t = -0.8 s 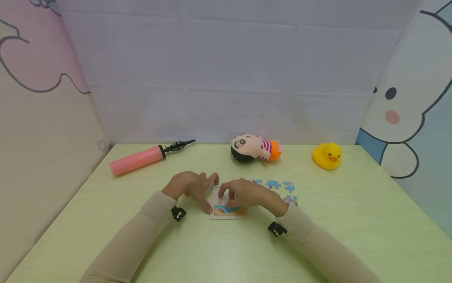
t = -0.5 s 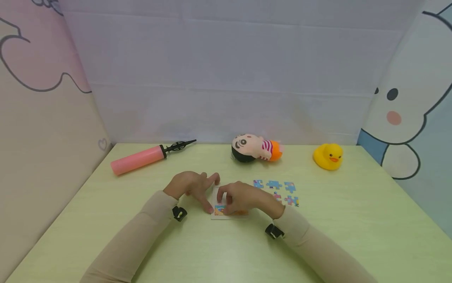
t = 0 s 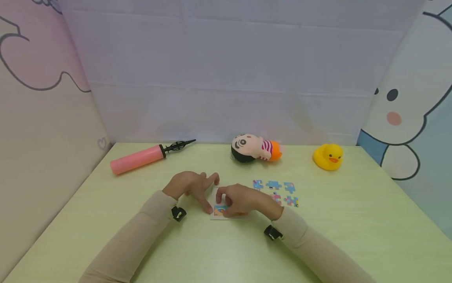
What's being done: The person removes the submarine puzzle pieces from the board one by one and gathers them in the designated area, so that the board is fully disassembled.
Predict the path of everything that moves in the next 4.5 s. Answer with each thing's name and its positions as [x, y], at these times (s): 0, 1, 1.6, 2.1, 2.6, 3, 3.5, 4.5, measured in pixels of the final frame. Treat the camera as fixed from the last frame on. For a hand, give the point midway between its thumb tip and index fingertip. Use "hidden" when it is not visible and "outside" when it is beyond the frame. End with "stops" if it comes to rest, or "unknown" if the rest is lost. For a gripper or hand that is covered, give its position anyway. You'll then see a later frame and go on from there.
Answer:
blue and orange corner puzzle piece: [219, 211] [220, 210] [220, 209] [235, 204] [248, 208] [258, 211] [261, 213] [262, 216]
right hand: [221, 209] [220, 208] [222, 202] [234, 196] [249, 200] [256, 204] [257, 207] [249, 205]

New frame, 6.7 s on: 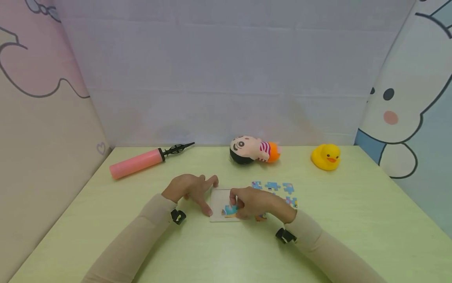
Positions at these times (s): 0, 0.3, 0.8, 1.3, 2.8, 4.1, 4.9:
light blue edge puzzle piece: [230, 210] [230, 211] [241, 207] [262, 203] [278, 214] stops
right hand: [235, 211] [233, 208] [244, 204] [265, 202] [274, 207] [240, 212] [239, 208]

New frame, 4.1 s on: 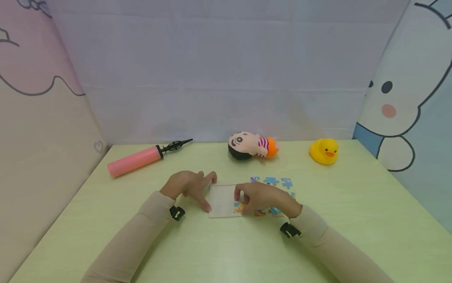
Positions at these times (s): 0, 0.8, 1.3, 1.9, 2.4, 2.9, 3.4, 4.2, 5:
mostly orange corner puzzle piece: [239, 208] [239, 207] [240, 206] [259, 202] [279, 205] [290, 210] stops
right hand: [239, 208] [238, 204] [239, 199] [258, 195] [276, 198] [287, 202] [288, 204] [289, 204] [288, 200]

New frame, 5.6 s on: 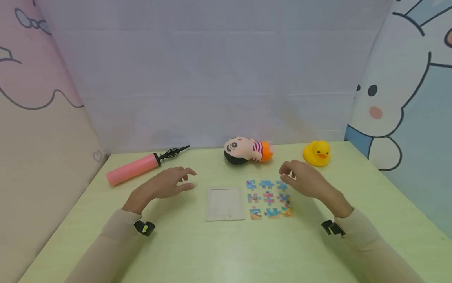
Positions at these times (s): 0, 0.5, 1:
left hand: [193, 181] [184, 173] [181, 172]
right hand: [280, 177] [277, 166] [272, 160]

